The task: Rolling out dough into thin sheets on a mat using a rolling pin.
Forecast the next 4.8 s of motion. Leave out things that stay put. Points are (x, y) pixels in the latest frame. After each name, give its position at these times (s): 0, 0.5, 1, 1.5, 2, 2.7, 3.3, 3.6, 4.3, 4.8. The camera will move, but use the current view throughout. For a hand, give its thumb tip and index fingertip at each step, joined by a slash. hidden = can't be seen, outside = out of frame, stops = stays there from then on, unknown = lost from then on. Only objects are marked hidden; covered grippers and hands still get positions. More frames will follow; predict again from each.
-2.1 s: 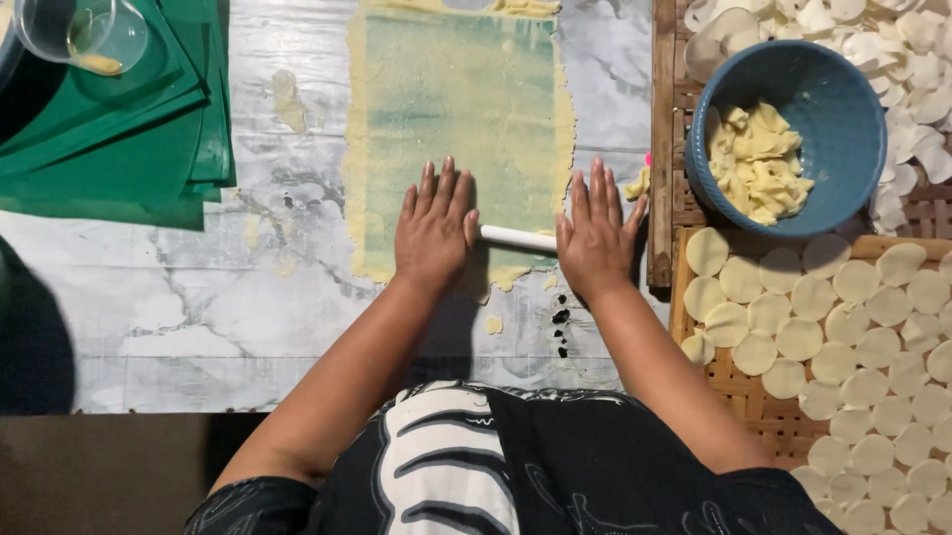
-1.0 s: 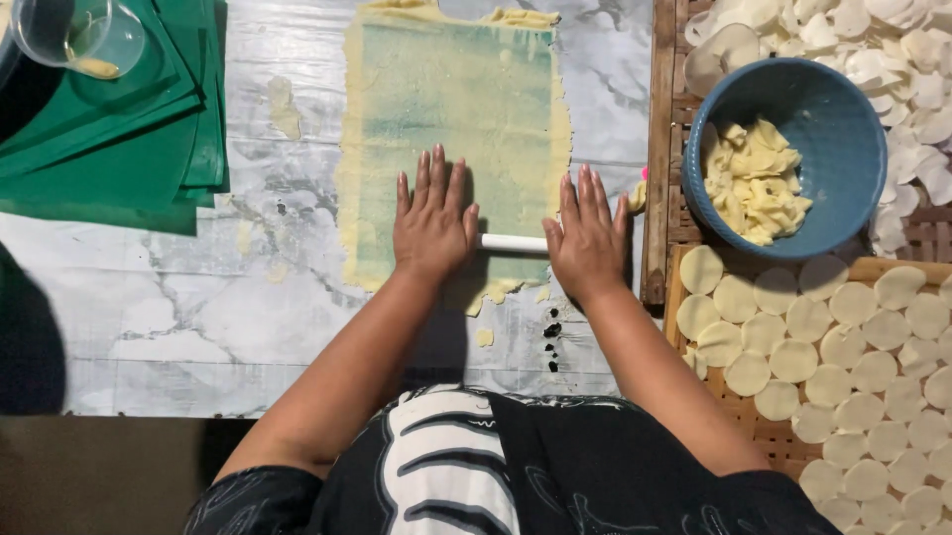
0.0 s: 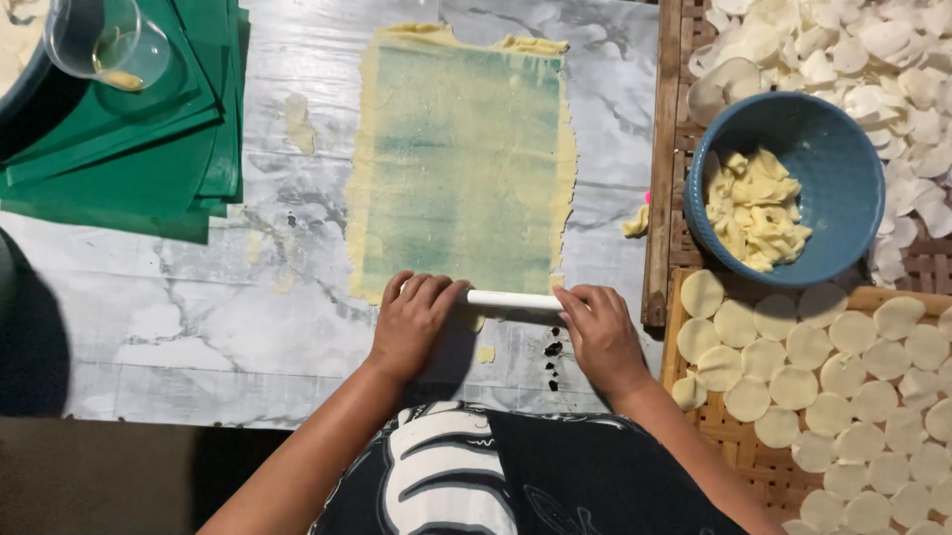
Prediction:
white rolling pin: (506, 300) (522, 141) (520, 107) (512, 112) (513, 113) (533, 83) (535, 70) (531, 73) (529, 84) (526, 93)
small strip of yellow dough: (535, 45) (535, 45) (532, 51) (555, 31) (527, 43) (533, 38) stops
left hand: (450, 302)/(466, 283) (482, 144)/(480, 107) (503, 89)/(495, 56) (504, 99)/(500, 64) (506, 104)/(505, 65) (505, 85)/(497, 70) (511, 30)/(498, 1) (509, 33)/outside (503, 60)/(494, 22) (501, 54)/(516, 29)
right hand: (562, 315)/(554, 292) (549, 166)/(575, 126) (554, 56)/(556, 43) (581, 24)/(587, 24) (544, 40)/(547, 35) (575, 44)/(585, 30) (565, 38)/(587, 5) (555, 42)/(588, 6) (554, 70)/(578, 46) (550, 67)/(556, 61)

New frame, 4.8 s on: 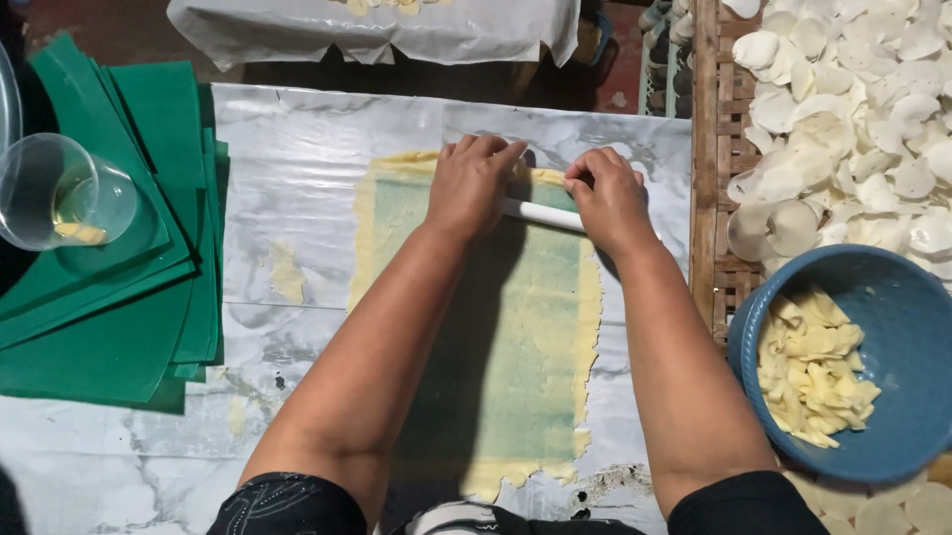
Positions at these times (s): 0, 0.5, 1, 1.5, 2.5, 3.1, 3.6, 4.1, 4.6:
white rolling pin: (538, 214) (544, 230) (544, 194) (546, 192) (547, 186) (548, 183) (553, 233) (544, 183) (540, 210)
small strip of yellow dough: (547, 177) (545, 209) (545, 209) (545, 209) (545, 209) (545, 209) (545, 209) hidden hidden
left hand: (509, 173)/(526, 147) (503, 221)/(504, 195) (503, 184)/(514, 151) (512, 171)/(500, 137) (509, 152)/(493, 120) (507, 145)/(493, 108) (494, 232)/(477, 187) (486, 130)/(466, 81) (494, 190)/(476, 146)
right hand: (565, 187)/(572, 182) (574, 258)/(575, 230) (579, 209)/(590, 168) (579, 180)/(601, 147) (576, 162)/(609, 130) (579, 149)/(609, 115) (565, 256)/(590, 210) (558, 132)/(591, 92) (555, 200)/(594, 159)

